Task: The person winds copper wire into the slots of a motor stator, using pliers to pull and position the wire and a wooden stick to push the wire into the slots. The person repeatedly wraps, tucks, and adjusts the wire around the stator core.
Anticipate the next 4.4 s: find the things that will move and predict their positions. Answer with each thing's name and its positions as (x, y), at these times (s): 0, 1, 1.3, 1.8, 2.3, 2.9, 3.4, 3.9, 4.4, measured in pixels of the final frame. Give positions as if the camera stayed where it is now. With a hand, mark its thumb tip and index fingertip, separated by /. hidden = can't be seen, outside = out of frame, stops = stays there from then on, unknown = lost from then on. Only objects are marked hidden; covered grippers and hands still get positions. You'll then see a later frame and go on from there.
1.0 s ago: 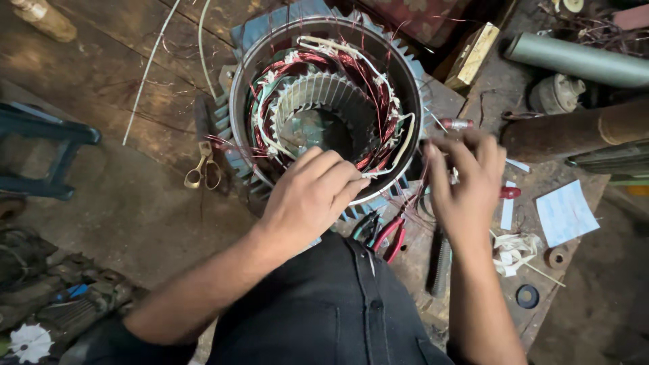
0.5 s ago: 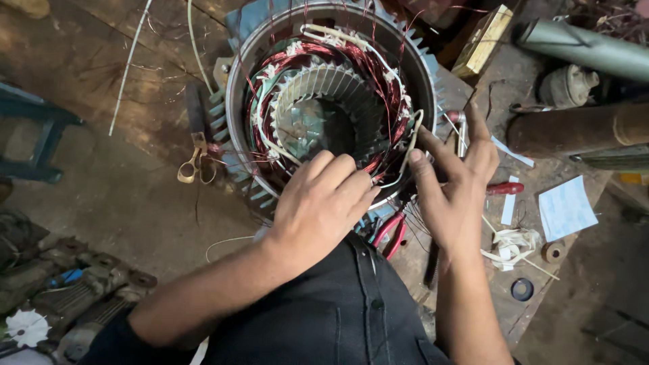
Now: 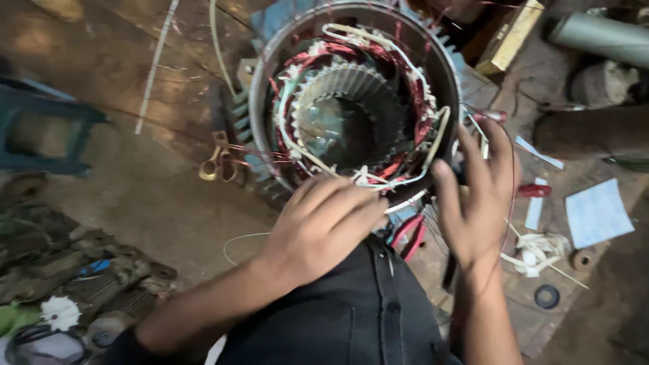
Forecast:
thin copper wire strand: hidden hidden (291, 280) (304, 294) (315, 292) (321, 286) (275, 322) hidden hidden
cream-sleeved lead wire: (318, 162) (318, 162) (318, 162) (318, 171) (341, 149) (319, 134) (314, 140) hidden hidden
left hand: (374, 229)/(376, 207) (278, 259)/(276, 248) (257, 304)/(257, 288) (295, 158)/(302, 153) (337, 136)/(341, 115) (251, 90)/(270, 82) (276, 232)/(290, 212) (314, 348)/(336, 337) (364, 358)/(376, 344)
right hand: (439, 165)/(459, 130) (315, 250)/(314, 222) (296, 249)/(296, 235) (306, 257)/(309, 246) (308, 260)/(309, 244) (310, 258)/(313, 244) (299, 304)/(300, 291) (398, 356)/(409, 333) outside

